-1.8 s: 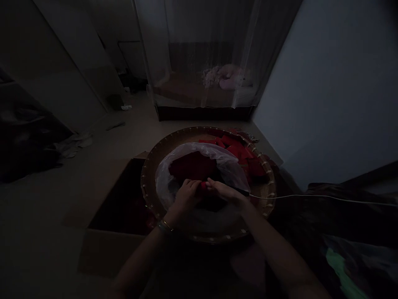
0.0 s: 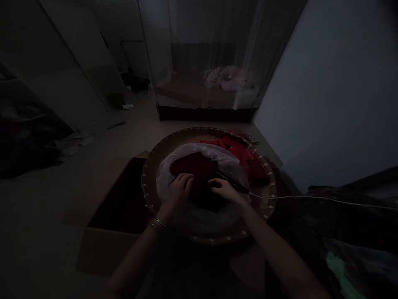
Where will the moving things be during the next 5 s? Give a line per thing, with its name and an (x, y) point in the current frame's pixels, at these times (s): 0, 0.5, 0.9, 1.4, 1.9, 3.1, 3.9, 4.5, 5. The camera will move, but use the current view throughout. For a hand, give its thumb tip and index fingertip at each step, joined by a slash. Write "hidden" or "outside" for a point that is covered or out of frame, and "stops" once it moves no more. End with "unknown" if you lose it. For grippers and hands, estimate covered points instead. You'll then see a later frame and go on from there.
right hand: (212, 190)/(208, 183) (211, 190)/(210, 182) (213, 184)/(211, 176) (222, 173)/(216, 172) (218, 174)/(215, 169) (206, 172)/(203, 165) (203, 180)/(199, 171) (203, 176)/(204, 170) (212, 186)/(208, 179)

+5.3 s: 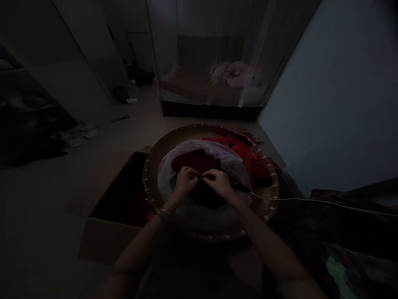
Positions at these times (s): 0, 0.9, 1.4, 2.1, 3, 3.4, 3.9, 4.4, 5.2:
small red fabric pouch: (200, 184) (196, 182) (197, 183) (202, 173) (206, 177) (205, 181) (204, 181) (206, 181) (202, 177)
left hand: (194, 178)/(199, 174) (191, 177)/(195, 172) (192, 177)/(194, 169) (203, 185)/(201, 172) (205, 178)/(204, 177) (204, 175)/(203, 176) (211, 190)/(207, 183) (211, 196)/(207, 190) (205, 180)/(206, 179)
right hand: (204, 178)/(201, 176) (201, 183)/(197, 175) (200, 176)/(195, 175) (210, 170)/(207, 170) (207, 174)/(209, 166) (206, 178)/(207, 179) (209, 173)/(212, 176) (203, 176)/(207, 176) (226, 184)/(225, 173)

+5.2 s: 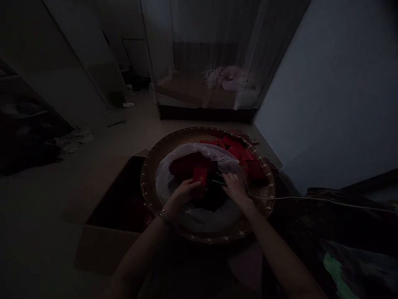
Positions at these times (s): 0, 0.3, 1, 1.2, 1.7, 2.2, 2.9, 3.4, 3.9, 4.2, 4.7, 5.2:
small red fabric pouch: (200, 180) (200, 180) (203, 187) (204, 187) (207, 187) (208, 185) (208, 186) (208, 186) (208, 184) (205, 178) (210, 189) (158, 159)
black corded heat-sealing iron: (229, 182) (230, 183) (226, 179) (228, 178) (232, 177) (233, 178) (233, 177) (233, 177) (236, 177) (236, 184) (234, 186) (230, 189)
left hand: (203, 183)/(203, 182) (202, 186)/(202, 181) (207, 191)/(207, 187) (208, 195)/(208, 188) (207, 200)/(211, 192) (207, 199)/(210, 191) (207, 200)/(211, 191) (207, 199)/(210, 191) (206, 198)/(210, 191) (204, 194)/(206, 185) (207, 201)/(211, 194) (184, 173)/(182, 166)
right hand: (224, 186)/(222, 176) (226, 187)/(225, 179) (215, 181)/(214, 175) (215, 179)/(213, 175) (219, 177)/(217, 173) (221, 178)/(219, 173) (220, 177)/(219, 173) (221, 177)/(219, 173) (226, 177)/(224, 173) (229, 188)/(227, 179) (210, 169)/(211, 173) (222, 162)/(213, 166)

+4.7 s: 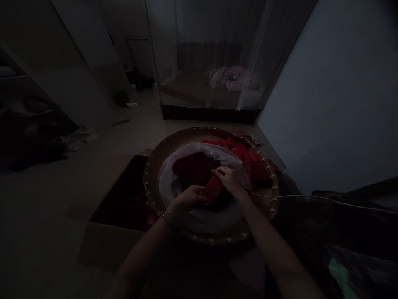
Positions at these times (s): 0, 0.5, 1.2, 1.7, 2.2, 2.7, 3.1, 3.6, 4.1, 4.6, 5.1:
small red fabric pouch: (213, 189) (161, 158) hidden hidden hidden hidden hidden hidden hidden hidden hidden
small red fabric pouch: hidden hidden (197, 170) (200, 177) (201, 178) (202, 178) (203, 178) (205, 180) (206, 182) (210, 183) (206, 183)
left hand: (210, 201)/(214, 194) (187, 172)/(185, 166) (190, 173)/(187, 167) (200, 179)/(199, 176) (200, 179)/(199, 176) (200, 180)/(200, 177) (201, 182)/(201, 177) (200, 182)/(202, 178) (200, 184)/(202, 180) (202, 188)/(204, 186) (196, 184)/(198, 183)
right hand: (213, 169)/(213, 173) (225, 162)/(216, 166) (203, 172)/(201, 171) (207, 175)/(204, 165) (207, 175)/(205, 165) (208, 174)/(207, 164) (208, 174)/(207, 172) (211, 178)/(211, 181) (214, 178)/(214, 178) (210, 185)/(208, 183) (212, 180)/(207, 183)

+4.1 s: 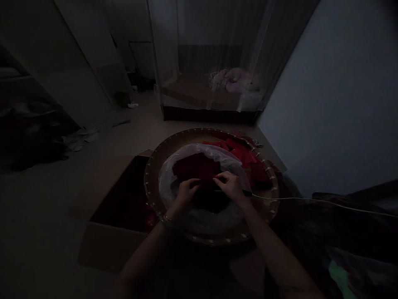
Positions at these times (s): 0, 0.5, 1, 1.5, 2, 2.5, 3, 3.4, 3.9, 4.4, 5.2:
small red fabric pouch: (206, 183) (210, 183) (206, 183) (206, 184) (204, 190) (206, 187) (205, 184) (204, 184) (203, 185) (201, 191) (199, 190)
left hand: (200, 185)/(202, 181) (202, 189)/(205, 187) (197, 184)/(199, 184) (202, 193)/(205, 178) (201, 191)/(202, 179) (202, 195)/(204, 182) (200, 192)/(204, 180) (202, 193)/(204, 181) (202, 190)/(202, 177) (194, 186)/(200, 182) (196, 181)/(197, 182)
right hand: (214, 179)/(214, 179) (210, 186)/(208, 184) (213, 181)/(207, 183) (209, 180)/(205, 184) (215, 193)/(214, 199) (208, 190)/(210, 181) (206, 182)/(208, 185) (210, 181)/(210, 182) (218, 196)/(212, 187) (212, 201)/(209, 192) (219, 190)/(217, 182)

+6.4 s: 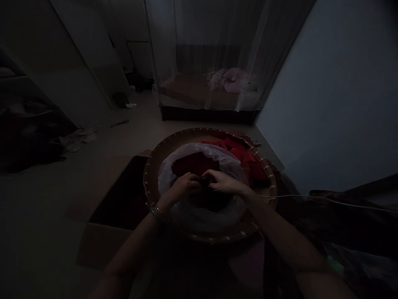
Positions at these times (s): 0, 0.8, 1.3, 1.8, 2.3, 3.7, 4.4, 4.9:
left hand: (201, 189)/(201, 189) (200, 188)/(201, 188) (202, 189)/(202, 188) (201, 189)/(202, 189) (201, 190)/(201, 189) (203, 179)/(203, 180) (206, 180)/(204, 181) (210, 186)/(208, 187)
right hand: (211, 185)/(201, 178) (216, 185)/(209, 178) (210, 180)/(205, 176) (209, 181)/(206, 176) (213, 183)/(211, 181) (206, 183)/(210, 186) (207, 179)/(208, 179) (203, 181)/(204, 178)

